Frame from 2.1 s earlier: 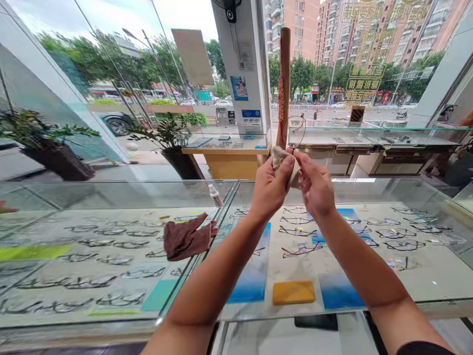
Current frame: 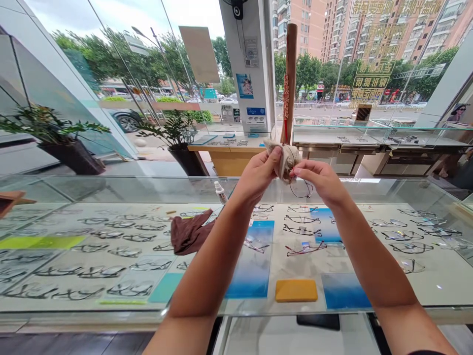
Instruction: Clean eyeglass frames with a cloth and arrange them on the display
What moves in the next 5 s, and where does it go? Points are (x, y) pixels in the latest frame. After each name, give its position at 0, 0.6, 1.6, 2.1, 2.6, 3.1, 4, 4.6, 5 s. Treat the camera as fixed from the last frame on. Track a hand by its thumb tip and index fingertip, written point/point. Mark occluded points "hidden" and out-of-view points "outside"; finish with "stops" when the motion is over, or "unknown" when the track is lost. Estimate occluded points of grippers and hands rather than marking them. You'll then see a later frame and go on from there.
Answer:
red round-rimmed eyeglasses: (296, 176) (299, 177) (300, 177) (296, 179) (297, 175) (301, 167) (296, 163) (309, 175) (308, 176)
beige cleaning cloth: (285, 160) (286, 158) (285, 163) (280, 157) (277, 160) (262, 151) (266, 159) (254, 159) (272, 170)
left hand: (282, 144)/(289, 160) (299, 164)/(293, 158) (296, 167)/(290, 163) (300, 155)/(288, 162) (274, 138)/(275, 158) (261, 136)/(262, 134) (247, 132)/(264, 139) (288, 150)/(271, 165) (307, 192)/(297, 154)
right hand: (290, 169)/(291, 176) (292, 167)/(289, 169) (293, 170)/(293, 174) (289, 171)/(288, 175) (290, 169)/(291, 174) (303, 161)/(304, 169) (283, 182)/(280, 190) (311, 171)/(315, 178) (313, 175)/(319, 182)

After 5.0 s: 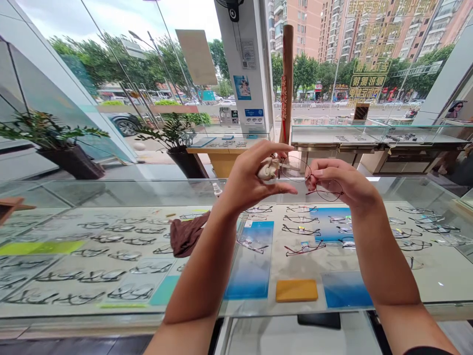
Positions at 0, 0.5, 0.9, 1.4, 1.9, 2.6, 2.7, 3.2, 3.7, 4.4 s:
red round-rimmed eyeglasses: (305, 176) (305, 175) (302, 161) (293, 148) (293, 150) (296, 151) (296, 151) (303, 148) (299, 145) (299, 145)
beige cleaning cloth: (268, 171) (264, 171) (248, 162) (238, 160) (239, 158) (250, 164) (250, 164) (250, 162) (253, 156) (253, 161)
left hand: (304, 191)/(293, 154) (304, 191)/(290, 161) (289, 171)/(269, 143) (277, 164)/(261, 134) (274, 166)/(263, 135) (292, 168)/(268, 138) (292, 168)/(269, 138) (291, 164)/(274, 130) (284, 157)/(273, 134) (287, 157)/(270, 134)
right hand: (309, 174)/(316, 182) (316, 158)/(324, 164) (333, 142)/(338, 152) (338, 147)/(338, 155) (338, 150)/(337, 149) (311, 162)/(318, 136) (311, 161)/(317, 136) (316, 157)/(320, 135) (314, 154)/(325, 132) (316, 155)/(319, 135)

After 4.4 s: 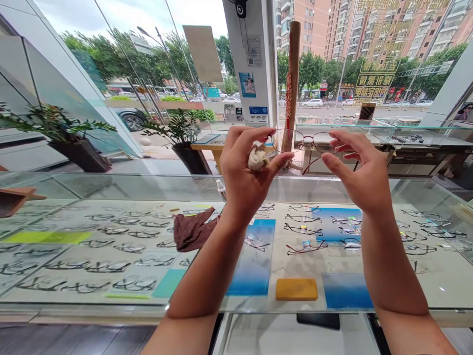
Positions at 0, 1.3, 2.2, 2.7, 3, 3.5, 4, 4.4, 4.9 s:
beige cleaning cloth: (258, 159) (260, 159) (260, 163) (260, 162) (263, 162) (261, 163) (260, 164) (264, 167) (257, 159)
left hand: (293, 156)/(276, 132) (290, 152)/(268, 129) (293, 156)/(264, 130) (292, 156)/(264, 130) (296, 157)/(269, 132) stops
right hand: (321, 154)/(325, 134) (314, 155)/(322, 128) (344, 134)/(328, 133) (344, 134)/(330, 134) (355, 131)/(319, 125) (358, 134)/(315, 135) (345, 133)/(321, 141) (335, 138)/(318, 147) (349, 132)/(323, 142)

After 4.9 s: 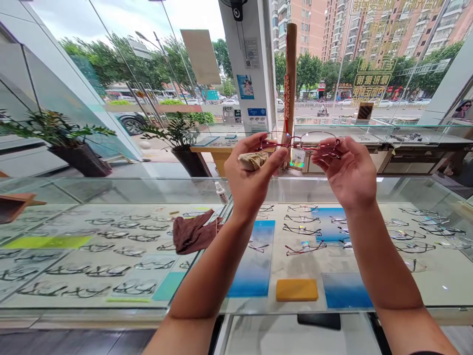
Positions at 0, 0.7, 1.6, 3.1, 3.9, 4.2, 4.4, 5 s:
red round-rimmed eyeglasses: (299, 144) (311, 158) (255, 212) (259, 233) stops
beige cleaning cloth: (253, 161) (278, 198) (238, 194) (254, 207) (257, 175) (272, 160) (274, 165) (274, 167)
thin rose-gold eyeglasses with tag: hidden hidden hidden (260, 212) (275, 181) (297, 156) (300, 159) (300, 161)
left hand: (285, 148)/(267, 134) (303, 158)/(303, 168) (242, 196)/(241, 196) (254, 212)/(254, 213) (276, 175)/(269, 181) (299, 154)/(290, 163) (303, 162)/(293, 169) (303, 162)/(292, 170)
right hand: (343, 132)/(318, 142) (304, 168)/(298, 156) (262, 215)/(265, 217) (255, 226)/(260, 231) (291, 188)/(286, 192) (295, 162)/(296, 159) (299, 164)/(298, 158) (299, 161)/(305, 165)

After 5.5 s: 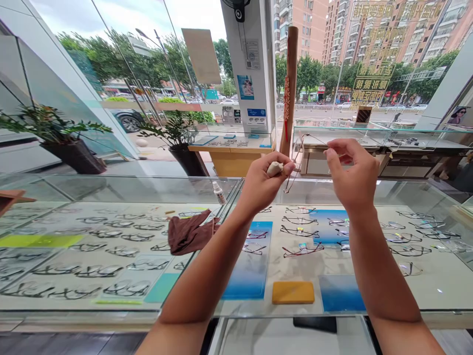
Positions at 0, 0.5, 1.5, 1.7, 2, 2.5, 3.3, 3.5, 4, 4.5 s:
beige cleaning cloth: (274, 169) (278, 170) (260, 163) (271, 166) (271, 165) (267, 162) hidden hidden hidden (257, 180)
thin rose-gold eyeglasses with tag: (299, 162) (301, 161) (280, 147) (291, 153) (293, 154) (298, 151) (308, 143) (306, 145) (309, 143) (309, 159)
small clear spray bottle: (218, 191) (218, 191) (218, 191) (218, 191) (218, 191) (218, 191) (220, 189) (221, 189) (213, 179) (249, 156)
left hand: (296, 165)/(290, 173) (306, 168)/(293, 174) (282, 148)/(278, 159) (294, 156)/(288, 163) (294, 159)/(290, 165) (288, 154)/(286, 160) unknown
right hand: (329, 149)/(325, 148) (307, 157)/(318, 136) (315, 170)/(308, 153) (294, 172)/(291, 158) (282, 174)/(283, 166) (286, 164)/(288, 159) (297, 160)/(293, 156) (296, 161)/(293, 157) (298, 159)/(296, 157) (301, 160)/(296, 166)

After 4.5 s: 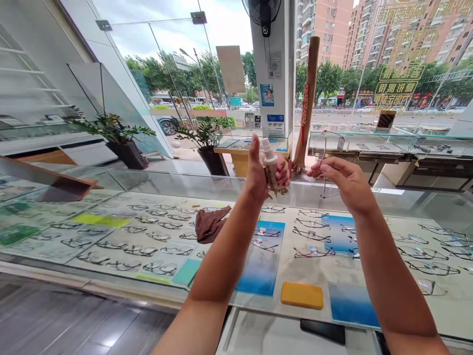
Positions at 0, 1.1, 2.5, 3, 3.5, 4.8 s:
beige cleaning cloth: (274, 181) (287, 176) hidden hidden (252, 168) (303, 186)
thin rose-gold eyeglasses with tag: (324, 165) (318, 168) (316, 175) (318, 173) (318, 171) (317, 163)
small clear spray bottle: (269, 160) (302, 174) (240, 183) hidden hidden hidden
left hand: (268, 136)/(275, 164) (310, 167)/(290, 192) (245, 186)/(243, 185) unknown

